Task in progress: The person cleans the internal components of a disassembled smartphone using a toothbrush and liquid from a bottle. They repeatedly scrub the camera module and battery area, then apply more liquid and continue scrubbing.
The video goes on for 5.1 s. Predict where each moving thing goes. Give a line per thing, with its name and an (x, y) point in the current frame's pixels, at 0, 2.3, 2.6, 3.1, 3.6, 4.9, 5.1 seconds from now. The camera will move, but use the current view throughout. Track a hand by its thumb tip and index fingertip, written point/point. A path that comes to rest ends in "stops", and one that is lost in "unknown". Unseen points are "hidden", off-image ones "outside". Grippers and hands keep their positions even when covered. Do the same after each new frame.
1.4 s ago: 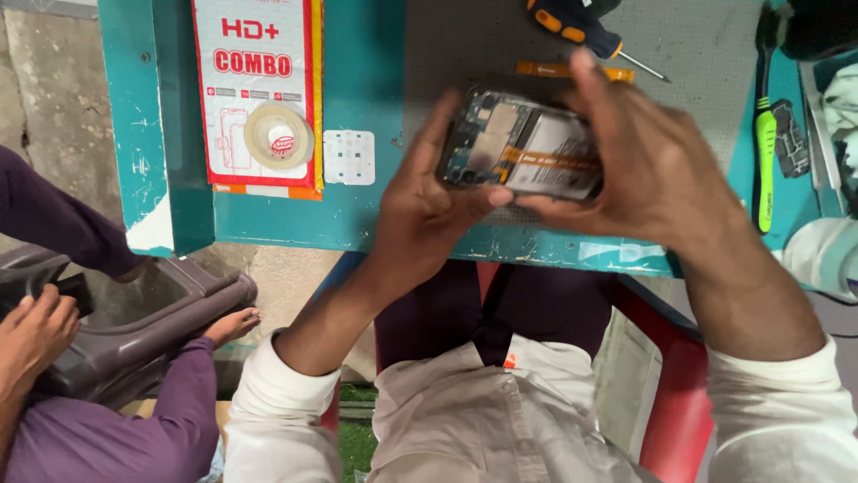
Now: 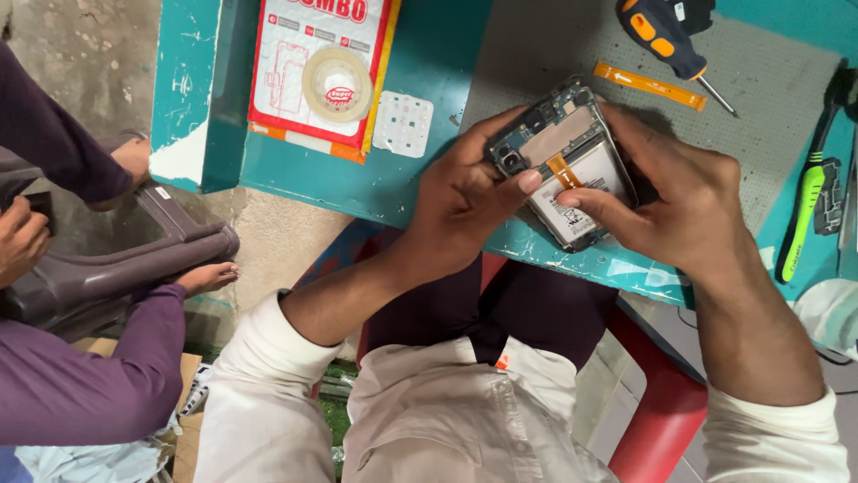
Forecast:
disassembled smartphone: (563, 164) (521, 179) (525, 173) (574, 174) (568, 181) (586, 158) (586, 163)
green and black toothbrush: (814, 170) (814, 170) (828, 180) (855, 198) (780, 129) (712, 107) (701, 117)
left hand: (533, 179)/(529, 121) (496, 120)/(528, 93) (492, 128)/(500, 91) (543, 152)/(558, 113) (538, 156)/(558, 122) stops

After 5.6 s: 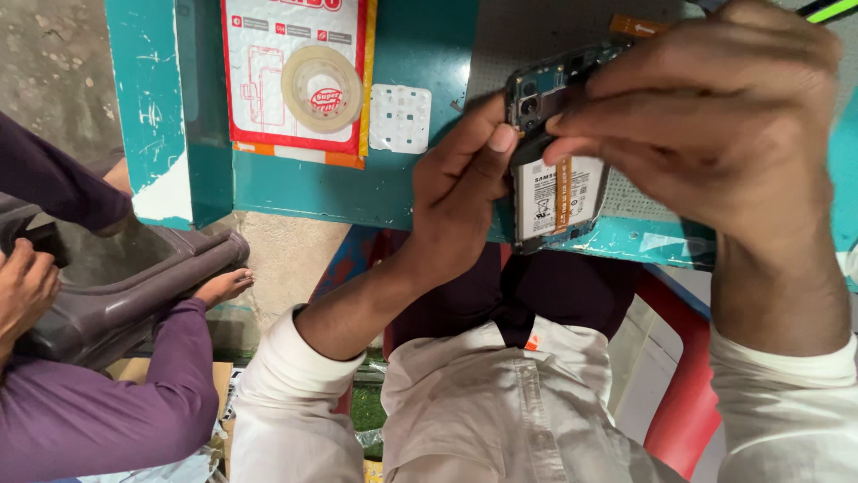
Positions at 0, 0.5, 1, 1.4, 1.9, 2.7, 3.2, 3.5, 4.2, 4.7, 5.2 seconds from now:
green and black toothbrush: (690, 75) (679, 75) (716, 75) (658, 97) (647, 75) (654, 79) (716, 53) (688, 49) (666, 42) (655, 44) (654, 50)
right hand: (576, 142)/(584, 109) (572, 146)/(580, 106) (654, 119)/(666, 94) (590, 167)/(600, 121) (576, 152)/(579, 112) (566, 147)/(571, 112) (666, 84)/(677, 71) (706, 68)/(681, 73) (712, 60)/(680, 66) (693, 45)/(661, 52) (707, 69)/(680, 75)

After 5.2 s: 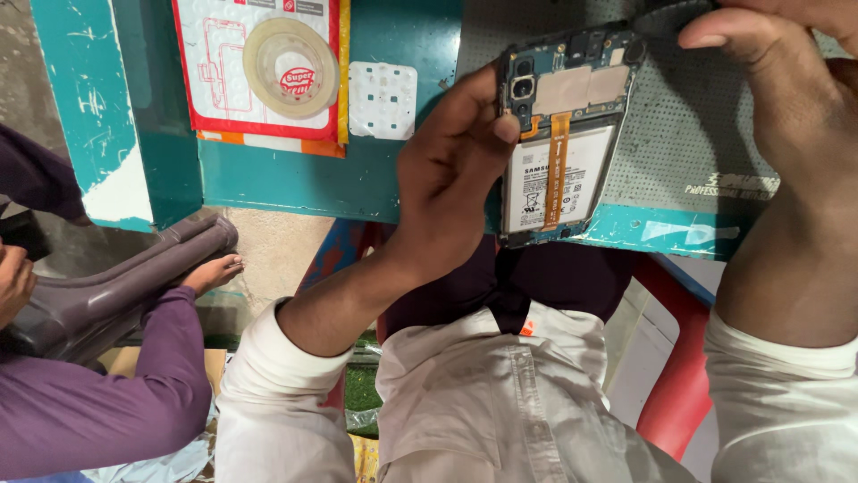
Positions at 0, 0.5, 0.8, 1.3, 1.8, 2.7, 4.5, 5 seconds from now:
disassembled smartphone: (563, 136) (559, 139) (558, 139) (561, 145) (543, 140) (544, 156) (603, 128) (536, 148)
green and black toothbrush: (677, 16) (672, 13) (674, 11) hidden hidden outside stops
left hand: (507, 128)/(519, 83) (525, 135)/(519, 79) (525, 135)/(522, 80) (527, 137)/(524, 86) (509, 112)/(509, 57) (515, 104)/(531, 61) (581, 93)/(589, 40) (520, 101)/(519, 43)
right hand: (738, 39)/(706, 45) (731, 43)/(700, 45) (730, 47)/(699, 49) (762, 14)/(732, 10) (778, 9)/outside outside outside outside

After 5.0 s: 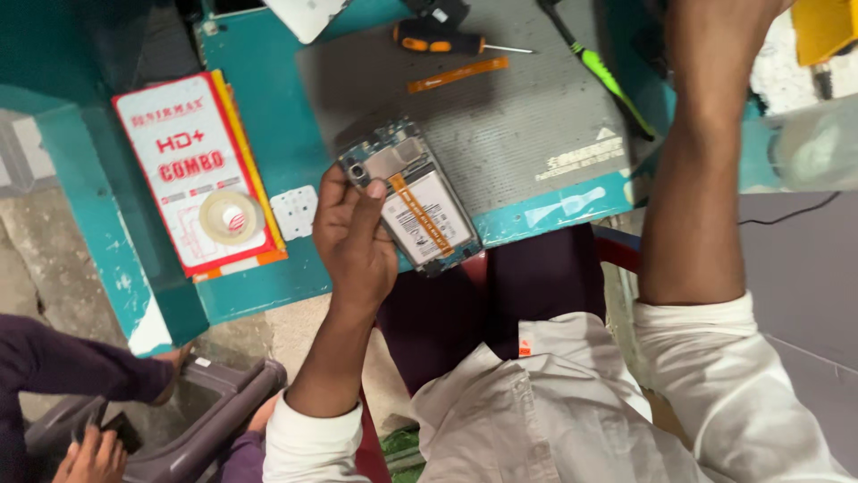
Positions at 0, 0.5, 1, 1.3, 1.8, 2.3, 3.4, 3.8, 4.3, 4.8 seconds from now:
disassembled smartphone: (410, 197) (426, 191) (432, 179) (436, 180) (438, 181) (436, 182) (412, 171) stops
dark bottle with white label: hidden (516, 29) (474, 53) (458, 63) (444, 81) (434, 87) (487, 57) (478, 57) stops
left hand: (376, 172)/(364, 135) (396, 163)/(386, 116) (395, 165)/(399, 123) (390, 169)/(400, 125) (391, 176)/(402, 131) (385, 179)/(399, 128) (360, 177)/(369, 132) stops
right hand: outside (516, 52)/outside (488, 74)/(467, 52) (481, 75)/(447, 59) (459, 75)/(432, 88) (451, 82)/(424, 94) (521, 83)/(497, 48) (522, 72)/(482, 59) stops

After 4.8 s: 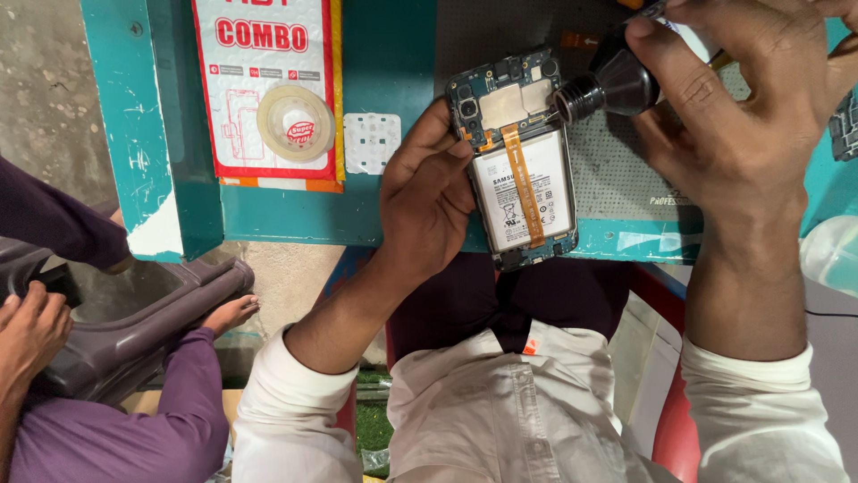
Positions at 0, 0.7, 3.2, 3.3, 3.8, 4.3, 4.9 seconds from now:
green and black toothbrush: (801, 156) (801, 156) (801, 156) (801, 156) (760, 126) (716, 93) (673, 96)
dark bottle with white label: (654, 56) (658, 56) outside stops
left hand: (454, 151)/(481, 95) (455, 147)/(480, 96) (452, 141)/(476, 99) (452, 136)/(476, 99) (449, 124)/(473, 91) (461, 127)/(494, 90) (466, 123)/(500, 80)
right hand: (676, 88)/(655, 58) (682, 87)/(657, 60) outside outside (802, 66)/(805, 40) (581, 126)/(593, 88) (554, 119)/(566, 91)

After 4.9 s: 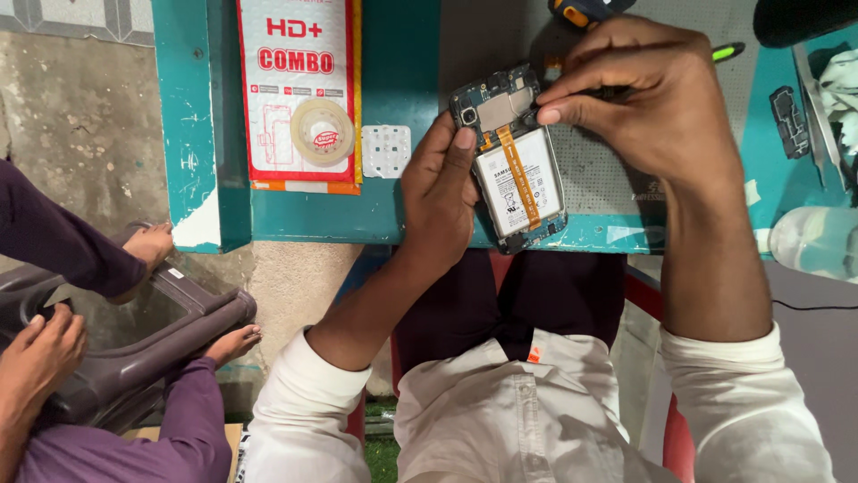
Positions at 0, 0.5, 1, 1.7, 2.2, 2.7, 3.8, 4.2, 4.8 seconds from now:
green and black toothbrush: (630, 86) (623, 87) (618, 81) (608, 76) (600, 83) (604, 94) (605, 78) (627, 66) (655, 66)
left hand: (463, 121)/(490, 86) (463, 137)/(491, 109) (464, 133)/(491, 106) (463, 123)/(486, 93) (461, 138)/(480, 113) (465, 131)/(486, 106) (460, 127)/(483, 101) (465, 135)/(486, 110) (467, 135)/(482, 102)
right hand: (537, 116)/(546, 91) (537, 107)/(546, 86) (538, 109)/(542, 78) (527, 111)/(537, 88) (525, 119)/(540, 101) (531, 117)/(542, 93) (525, 121)/(529, 101) (536, 109)/(542, 91) (568, 93)/(588, 66)

